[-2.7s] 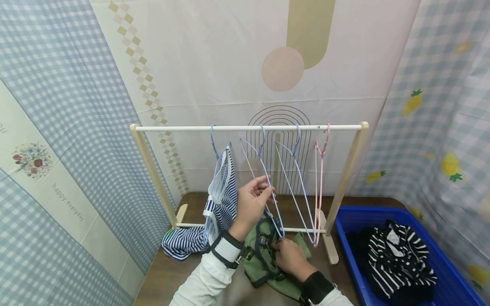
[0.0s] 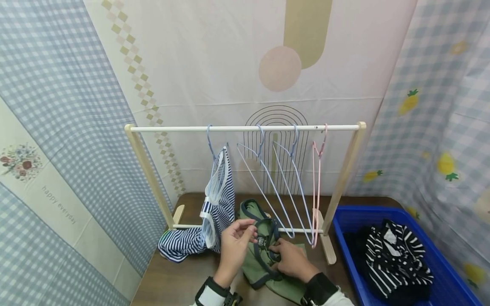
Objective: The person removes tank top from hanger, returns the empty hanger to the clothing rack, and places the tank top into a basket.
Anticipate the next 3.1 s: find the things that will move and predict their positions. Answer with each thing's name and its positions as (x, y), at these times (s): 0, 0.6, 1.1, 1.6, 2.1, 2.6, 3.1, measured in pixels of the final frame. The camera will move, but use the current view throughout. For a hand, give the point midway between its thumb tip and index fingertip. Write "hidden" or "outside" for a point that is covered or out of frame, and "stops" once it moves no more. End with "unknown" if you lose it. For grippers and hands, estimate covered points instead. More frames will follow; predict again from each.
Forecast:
green tank top: (262, 251) (262, 251) (265, 250) (283, 255) (312, 255) (361, 243) (384, 228)
left hand: (256, 224) (254, 224) (252, 226) (251, 227) (248, 228) stops
right hand: (271, 257) (277, 255) (283, 253) (306, 255) (337, 248) (395, 239) (428, 221)

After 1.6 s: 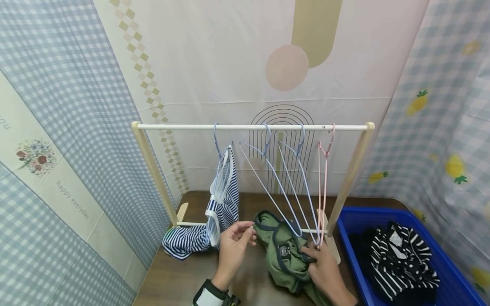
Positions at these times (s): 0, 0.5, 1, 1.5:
green tank top: (286, 255) (316, 256) (366, 245) (390, 230)
right hand: (310, 256) (342, 249) (401, 241) (436, 224)

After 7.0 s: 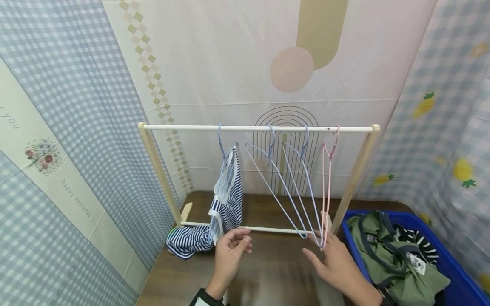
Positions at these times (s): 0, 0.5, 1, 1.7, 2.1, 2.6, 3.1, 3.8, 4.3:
blue wire hanger: (224, 158) (224, 158) (224, 158) (224, 158) (224, 177) (224, 177) (225, 177) (226, 174) (218, 181)
left hand: (252, 235) (255, 232) (245, 210) (218, 185) (225, 187) (225, 188) (226, 187) (226, 186) (225, 196)

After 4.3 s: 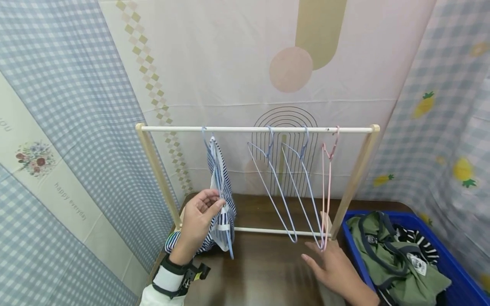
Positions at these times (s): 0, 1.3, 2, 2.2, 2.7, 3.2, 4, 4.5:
blue and white striped tank top: (226, 211) (231, 221) (231, 212) (231, 211) (232, 211) (232, 211) (242, 243) (248, 245)
blue wire hanger: (217, 183) (228, 204) (231, 209) (232, 208) stops
left hand: (225, 198) (235, 217) (242, 222) (243, 223) (245, 222) (246, 222) (245, 217) (246, 217)
right hand: (305, 249) (282, 252) (244, 239) (244, 237) (246, 237) (250, 241) (262, 255) (268, 266)

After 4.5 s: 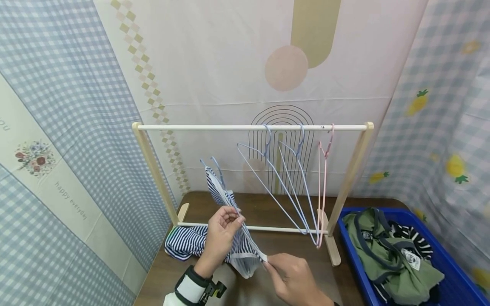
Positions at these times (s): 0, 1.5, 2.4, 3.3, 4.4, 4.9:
blue and white striped tank top: (241, 241) (245, 240) (245, 243) (247, 242) (250, 241) (250, 236)
blue wire hanger: (232, 207) (240, 218) (242, 221) (244, 226) stops
left hand: (243, 215) (245, 222) (247, 227) (248, 236) stops
right hand: (265, 263) (262, 243) (259, 234) (244, 198) (244, 198) (250, 190)

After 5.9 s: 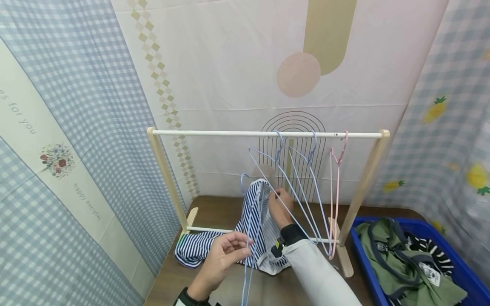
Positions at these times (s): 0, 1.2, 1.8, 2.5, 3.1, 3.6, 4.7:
blue and white striped tank top: (254, 228) (254, 245) (255, 247) (254, 246) (251, 246) stops
blue wire hanger: (250, 239) (245, 234) (246, 235) (245, 228) (237, 198) (235, 185) (233, 187)
left hand: (252, 248) (248, 241) (250, 243) (249, 235) (243, 203) (239, 188) (237, 192)
right hand: (275, 192) (269, 255) stops

